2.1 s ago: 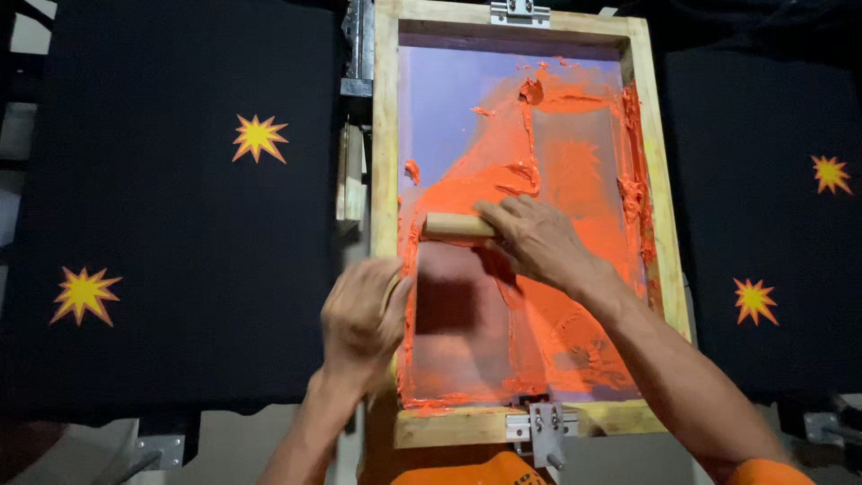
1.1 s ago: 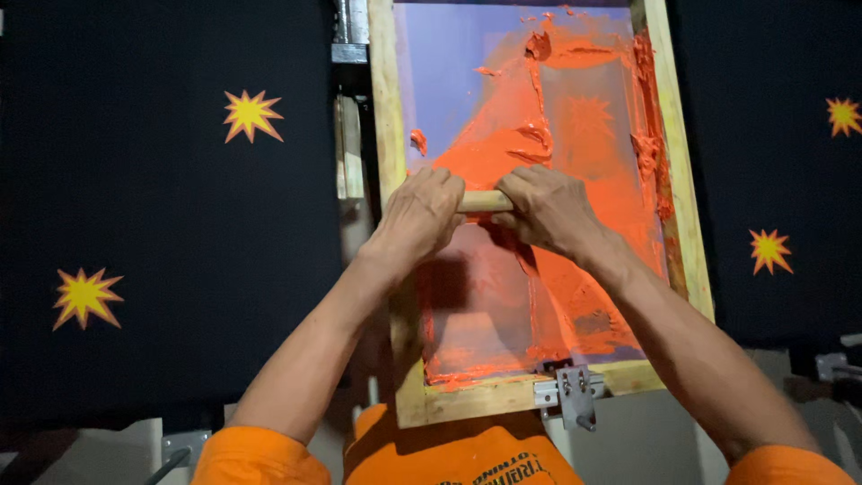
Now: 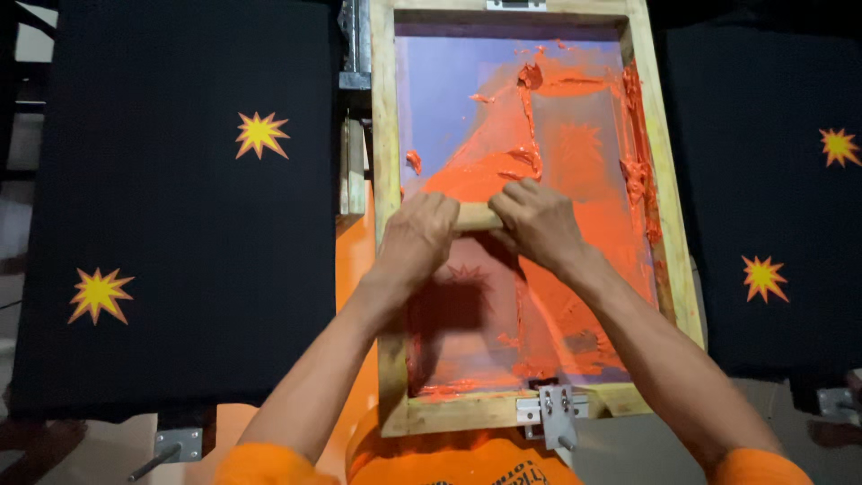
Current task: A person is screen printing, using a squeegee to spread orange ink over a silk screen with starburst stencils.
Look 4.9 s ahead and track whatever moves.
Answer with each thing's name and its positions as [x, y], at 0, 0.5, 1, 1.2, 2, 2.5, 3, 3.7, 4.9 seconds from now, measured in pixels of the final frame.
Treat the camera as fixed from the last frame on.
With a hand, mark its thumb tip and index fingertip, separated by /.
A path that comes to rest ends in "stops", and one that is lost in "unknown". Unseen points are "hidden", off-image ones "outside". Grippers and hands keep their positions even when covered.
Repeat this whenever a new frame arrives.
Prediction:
wooden squeegee: [477, 217] [478, 280] [490, 301] [471, 241] [529, 224] [475, 221] [478, 336] [470, 280] [485, 376]
left hand: [451, 235]/[448, 230] [460, 295]/[447, 296] [461, 309]/[454, 311] [452, 251]/[452, 244] [511, 235]/[521, 216] [450, 259]/[451, 230] [450, 348]/[449, 352] [452, 292]/[452, 288] [482, 390]/[460, 392]
right hand: [496, 242]/[511, 226] [490, 297]/[508, 286] [498, 306]/[523, 306] [489, 254]/[496, 253] [540, 268]/[559, 255] [488, 242]/[506, 226] [509, 322]/[515, 342] [489, 303]/[489, 294] [479, 396]/[519, 377]

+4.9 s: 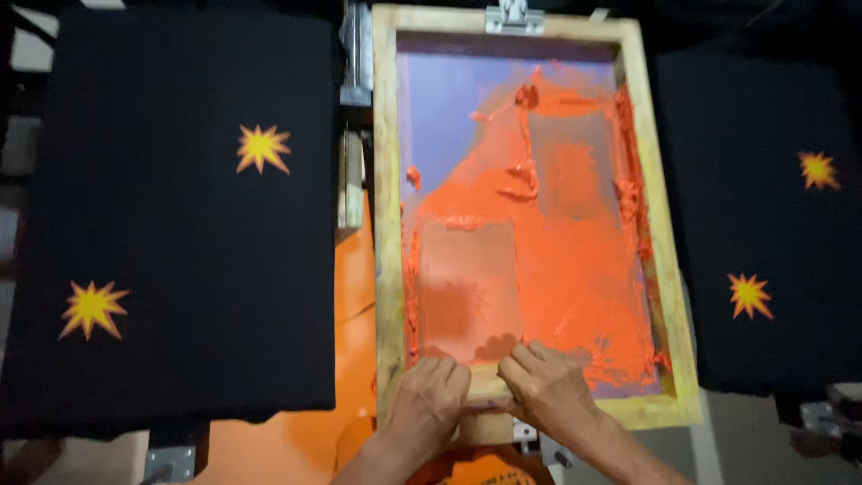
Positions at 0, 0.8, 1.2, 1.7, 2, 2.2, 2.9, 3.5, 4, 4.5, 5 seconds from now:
wooden squeegee: [483, 384] [478, 259] [470, 239] [481, 381] [523, 306] [578, 168] [577, 114] [579, 106] [590, 213] [605, 169] [616, 247]
left hand: [481, 398]/[459, 400] [460, 281]/[454, 275] [452, 255]/[443, 251] [455, 390]/[453, 395] [498, 328]/[490, 316] [547, 198]/[544, 181] [556, 138]/[555, 124] [557, 130]/[553, 113] [565, 240]/[563, 230] [569, 206]/[578, 185] [584, 274]/[583, 255]
right hand: [478, 404]/[517, 385] [500, 279]/[503, 266] [481, 253]/[501, 242] [517, 386]/[518, 388] [535, 331]/[553, 309] [589, 193]/[604, 173] [593, 133]/[602, 118] [576, 117]/[610, 102] [615, 207]/[629, 220] [609, 170]/[634, 164] [620, 269]/[640, 257]

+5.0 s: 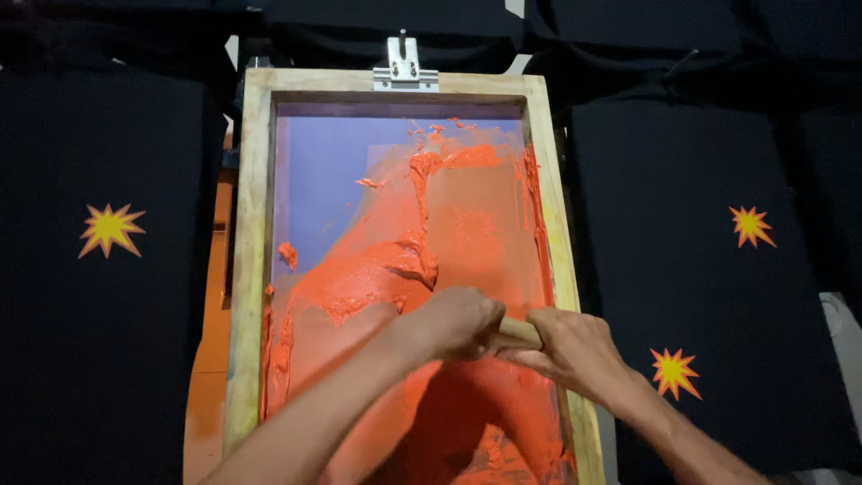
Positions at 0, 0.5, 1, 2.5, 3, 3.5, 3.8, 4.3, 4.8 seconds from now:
wooden squeegee: [516, 331] [468, 160] [485, 181] [478, 165] [476, 213] [490, 229] [468, 189] [475, 164] [473, 258]
left hand: [483, 361]/[483, 338] [443, 188]/[445, 177] [463, 198]/[459, 189] [454, 185]/[459, 169] [444, 227]/[442, 222] [464, 263]/[460, 241] [448, 205]/[447, 205] [458, 188]/[452, 170] [450, 275]/[444, 273]
right hand: [515, 362]/[539, 346] [482, 186]/[494, 170] [504, 200]/[514, 194] [493, 189]/[506, 172] [477, 218]/[505, 213] [495, 254]/[520, 232] [482, 210]/[489, 205] [481, 187]/[503, 168] [492, 258]/[507, 263]

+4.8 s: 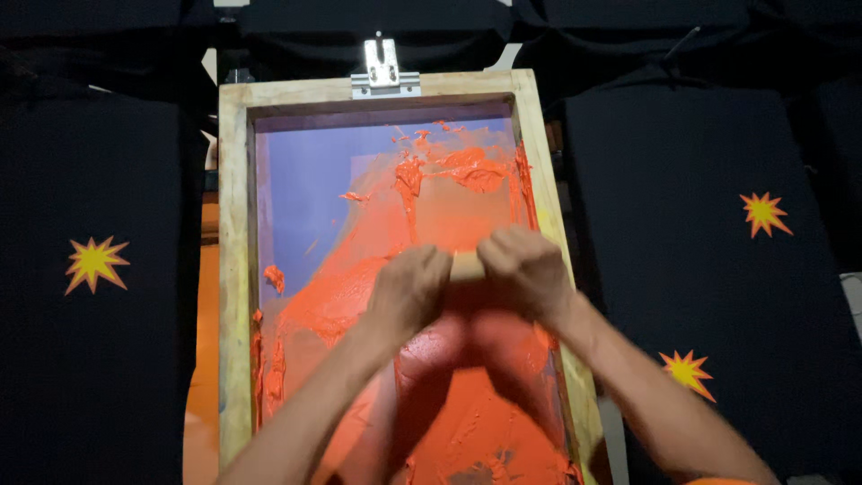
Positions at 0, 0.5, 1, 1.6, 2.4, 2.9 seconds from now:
wooden squeegee: [466, 267] [479, 206] [469, 200] [465, 185] [484, 351] [510, 386]
wood-framed silk screen with orange ink: [401, 286] [401, 286] [401, 286] [401, 286] [401, 286] [425, 281]
left hand: [444, 285]/[437, 283] [451, 235]/[450, 222] [446, 222]/[444, 214] [443, 214]/[441, 200] [368, 482]/[359, 452] outside
right hand: [485, 267]/[501, 272] [483, 230]/[504, 210] [488, 218]/[502, 214] [463, 205]/[493, 186] [501, 366]/[501, 365] [536, 409]/[533, 397]

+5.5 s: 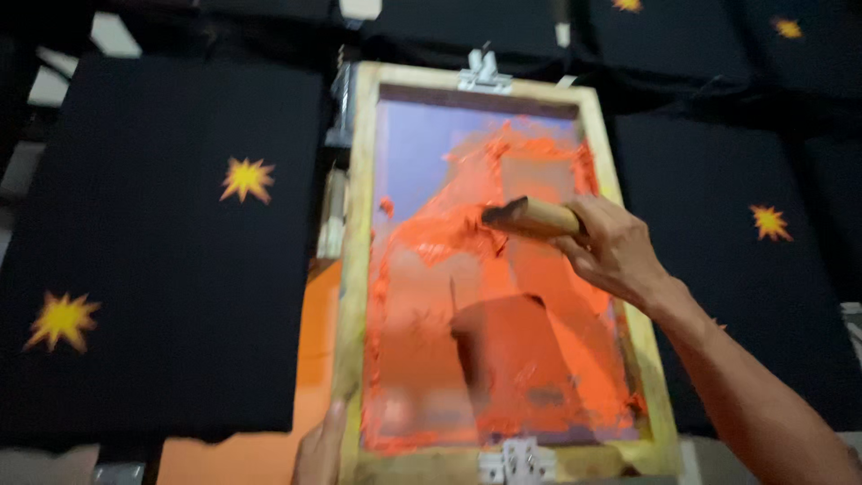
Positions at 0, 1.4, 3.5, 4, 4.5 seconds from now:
wooden squeegee: [541, 218] [443, 370] hidden hidden [615, 413]
wood-framed silk screen with orange ink: [490, 259] [504, 254] [500, 244] [506, 177] [513, 166]
left hand: [339, 413]/[357, 445] [348, 410]/[353, 458] [363, 410]/[351, 398] [327, 385]/[332, 402] [297, 409]/[303, 449]
right hand: [561, 246]/[571, 236] [460, 385]/[457, 387] unknown

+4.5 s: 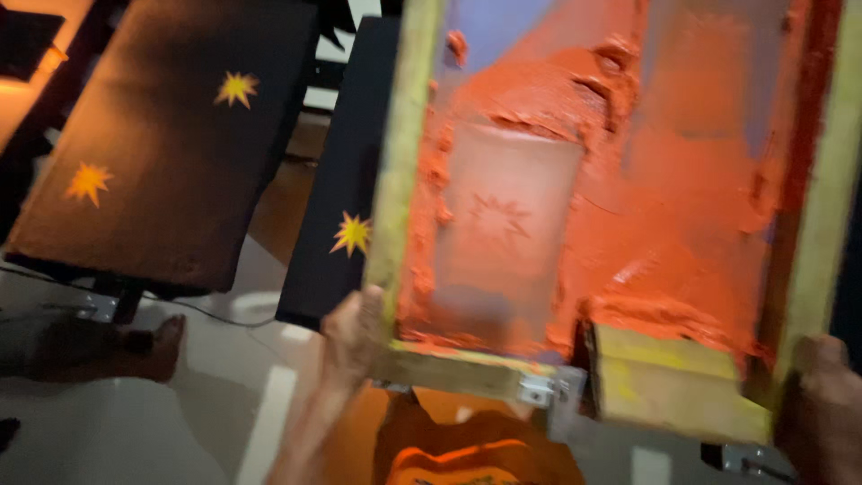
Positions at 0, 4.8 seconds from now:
wood-framed silk screen with orange ink: [613, 128] [533, 204]
right hand: [858, 336]/[826, 348] [674, 375]/[684, 379]

